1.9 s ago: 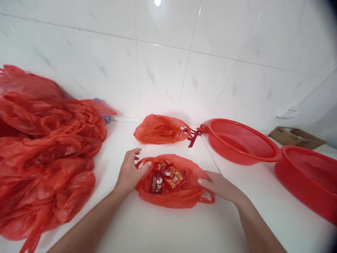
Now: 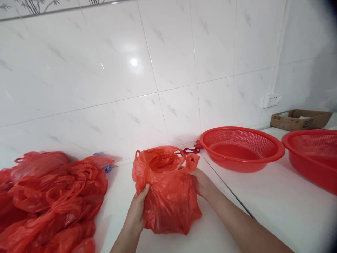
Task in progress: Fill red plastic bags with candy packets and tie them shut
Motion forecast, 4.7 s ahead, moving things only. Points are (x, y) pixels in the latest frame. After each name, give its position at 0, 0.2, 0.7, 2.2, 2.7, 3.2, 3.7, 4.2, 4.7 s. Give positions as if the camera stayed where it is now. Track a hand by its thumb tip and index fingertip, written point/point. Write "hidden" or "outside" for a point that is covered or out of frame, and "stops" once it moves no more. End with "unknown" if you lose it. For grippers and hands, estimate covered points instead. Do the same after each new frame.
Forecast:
red plastic bag of candy: (168, 195) (176, 197) (177, 205) (179, 217) (179, 219) (182, 219) (189, 209) (201, 209) (193, 229)
left hand: (153, 185)/(154, 182) (159, 183)/(163, 182) (162, 185)/(168, 183) (167, 187)/(169, 181) (166, 188)/(168, 184) (172, 195)/(170, 197) (175, 209)/(175, 211) (201, 239)/(192, 206) (174, 234)/(179, 227)
right hand: (185, 174)/(181, 169) (185, 173)/(185, 176) (178, 176)/(181, 183) (175, 181)/(175, 197) (171, 198)/(166, 183) (178, 191)/(176, 192) (195, 174)/(193, 171) (196, 168)/(196, 172) (196, 174)/(196, 174)

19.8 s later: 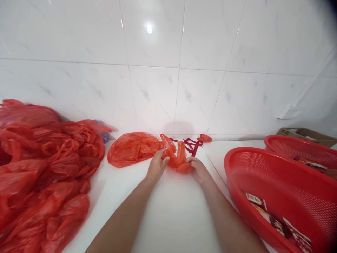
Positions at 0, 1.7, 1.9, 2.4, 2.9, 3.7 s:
thin red plastic bag: (176, 157) (174, 179) (178, 175) (177, 170) (168, 177) (174, 186)
left hand: (167, 157)/(165, 148) (171, 172)/(171, 174) (162, 174)/(164, 179) (170, 192)/(171, 173) (133, 174)/(132, 163) (162, 186)/(160, 175)
right hand: (189, 163)/(188, 162) (185, 177)/(179, 174) (193, 169)/(196, 164) (182, 178)/(177, 161) (183, 174)/(184, 179) (182, 181)/(186, 181)

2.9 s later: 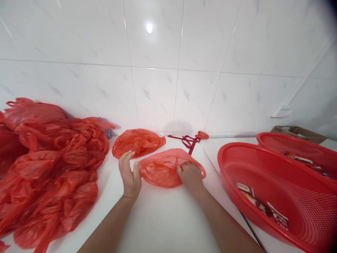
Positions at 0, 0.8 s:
thin red plastic bag: (167, 169) (173, 176)
left hand: (137, 163)/(136, 154) (162, 175)/(160, 166)

